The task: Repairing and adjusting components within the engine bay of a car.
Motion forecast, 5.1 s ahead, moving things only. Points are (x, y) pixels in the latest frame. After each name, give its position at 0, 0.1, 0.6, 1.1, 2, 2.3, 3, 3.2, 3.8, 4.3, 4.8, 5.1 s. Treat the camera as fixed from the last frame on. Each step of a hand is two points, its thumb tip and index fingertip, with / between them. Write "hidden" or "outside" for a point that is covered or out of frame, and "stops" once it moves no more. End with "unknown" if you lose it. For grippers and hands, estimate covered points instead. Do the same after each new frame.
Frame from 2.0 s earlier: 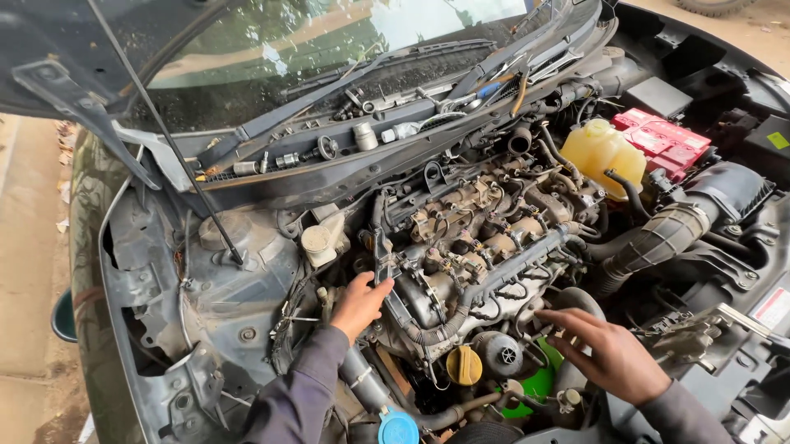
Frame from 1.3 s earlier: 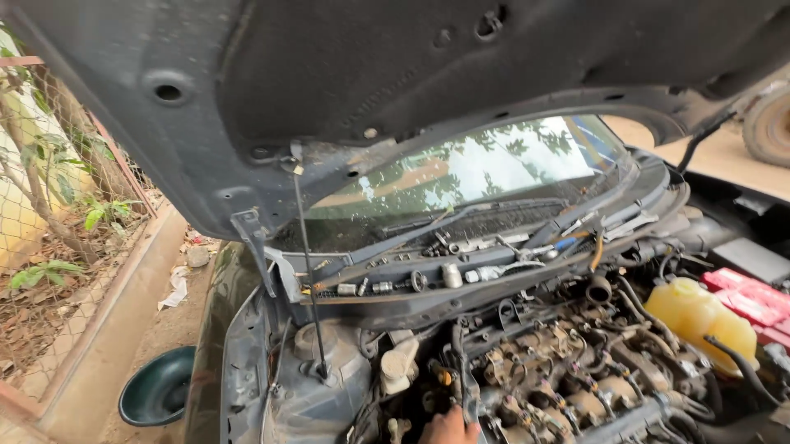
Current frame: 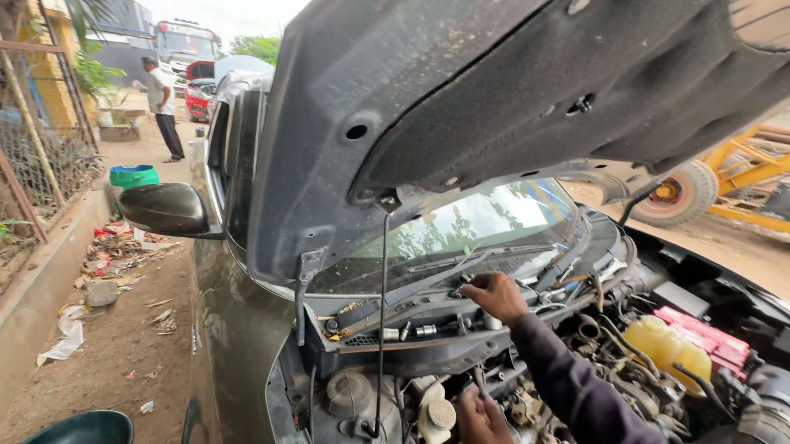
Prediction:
black plastic wiring harness channel: (486, 401) outside outside outside outside outside outside outside (539, 432) (555, 417) (527, 426) outside
small metal bolt: (465, 280) (486, 319) (551, 429) hidden hidden hidden hidden hidden hidden hidden hidden hidden
left hand: (488, 420)/(470, 400) (480, 383)/(459, 364) (553, 437)/(546, 420) outside outside outside outside outside outside outside outside outside
right hand: (465, 290)/(471, 287) (493, 322)/(491, 321) (552, 421)/(554, 439) outside outside outside outside outside outside outside outside outside

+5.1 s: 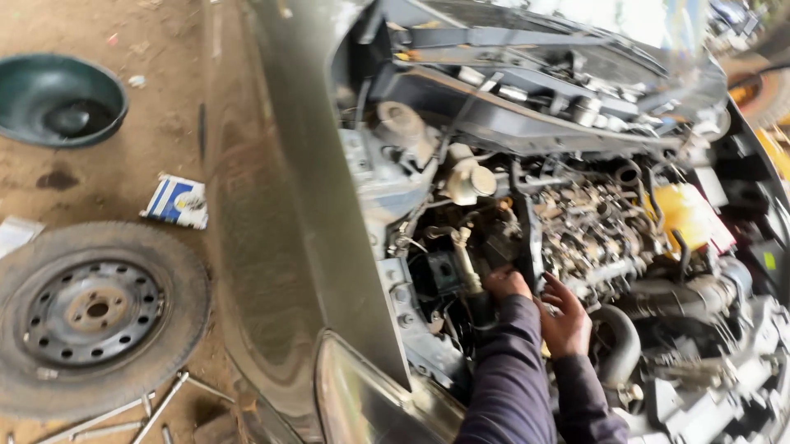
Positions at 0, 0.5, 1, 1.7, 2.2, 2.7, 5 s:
black plastic wiring harness channel: (532, 247) (543, 271) (543, 271) (580, 284) (604, 286) (628, 295) outside
left hand: (360, 310)/(356, 302) (477, 277)/(469, 267) (498, 280)/(492, 268) (483, 284)/(475, 273) stops
right hand: (534, 301)/(550, 274) (597, 323)/(607, 300) (586, 359)/(583, 340) (576, 343)/(579, 327) (578, 336)/(575, 322) (572, 342)/(575, 324) unknown

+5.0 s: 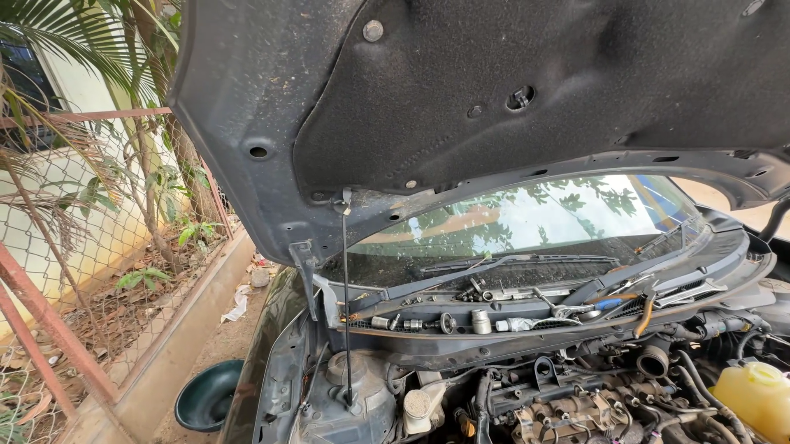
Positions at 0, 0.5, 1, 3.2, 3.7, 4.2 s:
black plastic wiring harness channel: (485, 434) (485, 434) outside (485, 434) stops

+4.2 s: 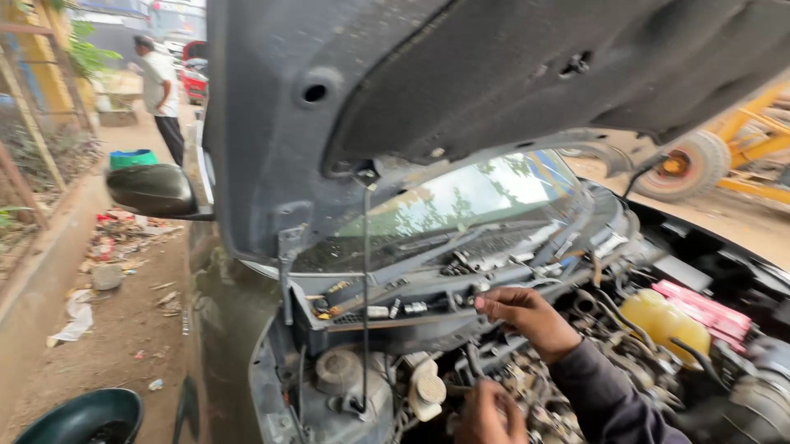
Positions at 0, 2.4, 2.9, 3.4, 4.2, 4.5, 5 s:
black plastic wiring harness channel: (496, 405) (496, 405) (503, 442) (572, 442) (585, 443) outside outside
left hand: (512, 397)/(501, 392) (485, 434)/(490, 426) outside/(496, 440) outside/(494, 434) outside/(480, 433) outside/(485, 435) outside/(486, 439)

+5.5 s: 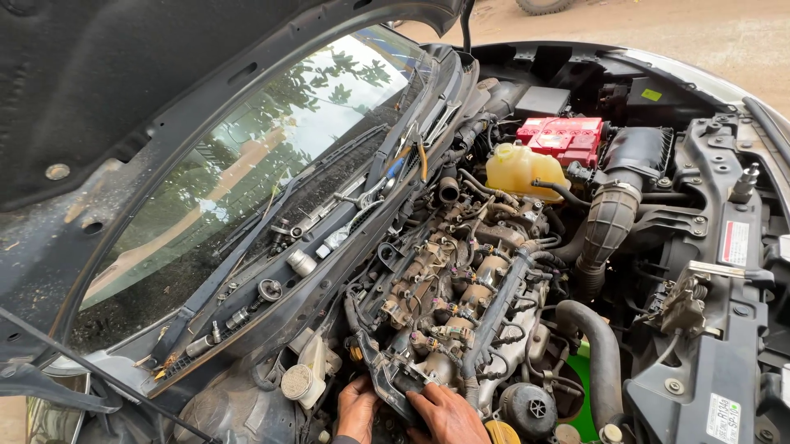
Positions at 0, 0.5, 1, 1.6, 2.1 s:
right hand: (415, 436)/(411, 392) (416, 435)/(410, 390) (414, 427)/(413, 395) (359, 360)/(378, 348) (392, 361)/(401, 357)

